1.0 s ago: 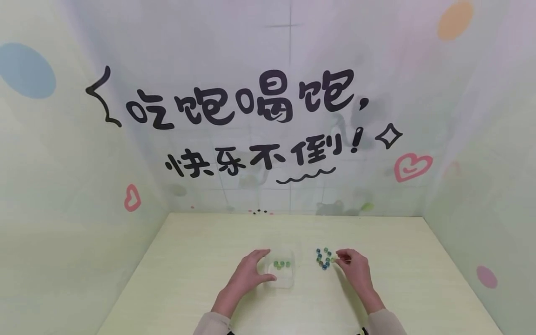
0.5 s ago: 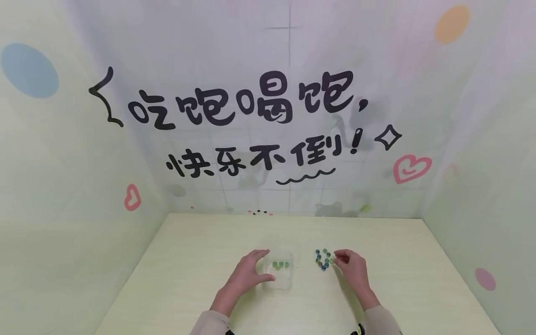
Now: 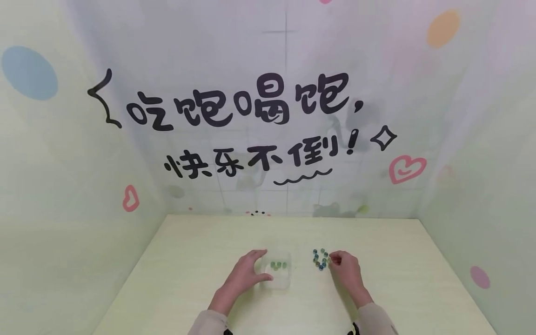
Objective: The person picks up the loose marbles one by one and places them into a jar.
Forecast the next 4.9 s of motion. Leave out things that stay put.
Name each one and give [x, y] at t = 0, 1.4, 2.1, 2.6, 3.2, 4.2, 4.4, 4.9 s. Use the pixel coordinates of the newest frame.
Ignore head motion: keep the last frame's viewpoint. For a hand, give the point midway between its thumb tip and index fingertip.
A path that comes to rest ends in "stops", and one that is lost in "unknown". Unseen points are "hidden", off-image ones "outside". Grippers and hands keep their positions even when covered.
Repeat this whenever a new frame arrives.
pale green glass marble: [330, 260] [334, 259] [322, 254] [311, 255] [296, 260] [288, 265] hidden hidden
right hand: [323, 260] [328, 259] [315, 255] [304, 255] [288, 260] [281, 266] [281, 266] [295, 260]

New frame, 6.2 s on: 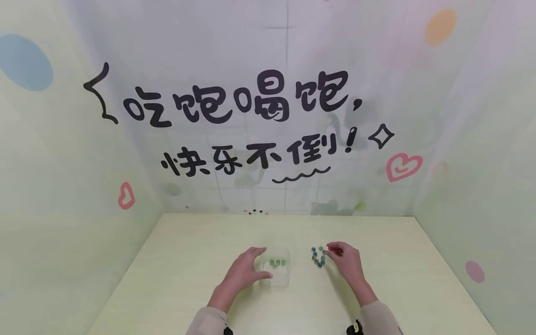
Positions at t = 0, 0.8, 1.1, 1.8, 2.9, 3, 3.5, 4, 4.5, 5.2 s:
blue-green glass marble: [324, 252] [324, 252] [324, 252] [324, 253] [325, 253] [325, 252] [317, 248] [304, 250] [295, 253] [275, 272]
right hand: [319, 249] [320, 250] [319, 251] [318, 252] [319, 252] [319, 252] [309, 249] [297, 249] [286, 253] [282, 258]

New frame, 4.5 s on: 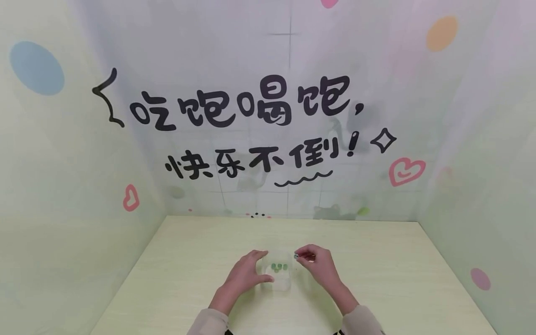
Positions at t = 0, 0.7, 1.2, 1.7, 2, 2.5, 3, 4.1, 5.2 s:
blue-green glass marble: [296, 256] [276, 274] stops
right hand: [288, 256] [284, 261] [292, 257] [305, 252] [313, 251] [319, 251] [320, 247] [316, 252] [318, 252]

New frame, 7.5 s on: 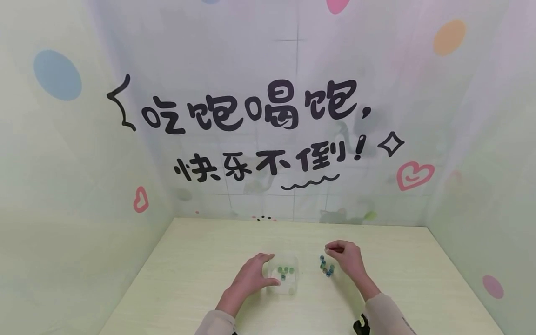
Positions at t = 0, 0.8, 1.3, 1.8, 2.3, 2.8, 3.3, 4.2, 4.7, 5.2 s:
green glass marble: [327, 249] [317, 249] [306, 253] [296, 261] [295, 265] hidden hidden hidden hidden hidden
right hand: [319, 249] [309, 249] [298, 253] [288, 262] [287, 263] [312, 251] [327, 252] [328, 260] [326, 262] [325, 263]

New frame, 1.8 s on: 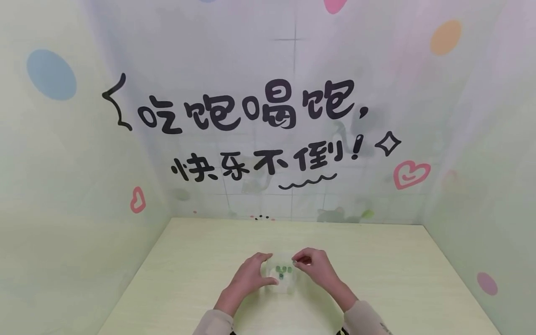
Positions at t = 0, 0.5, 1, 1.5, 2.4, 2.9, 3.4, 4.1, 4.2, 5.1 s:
right hand: [286, 261] [285, 262] [309, 251] [325, 251] [326, 259] [324, 260] stops

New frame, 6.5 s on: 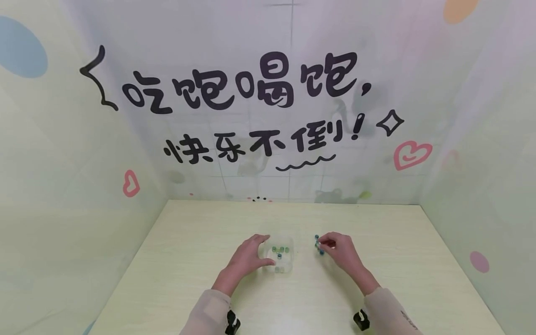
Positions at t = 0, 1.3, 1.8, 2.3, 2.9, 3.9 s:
dark blue glass marble: [319, 244] [296, 244] [290, 246] [290, 247] [288, 255] [288, 255]
right hand: [311, 244] [289, 243] [283, 246] [283, 247] [292, 244] [307, 243]

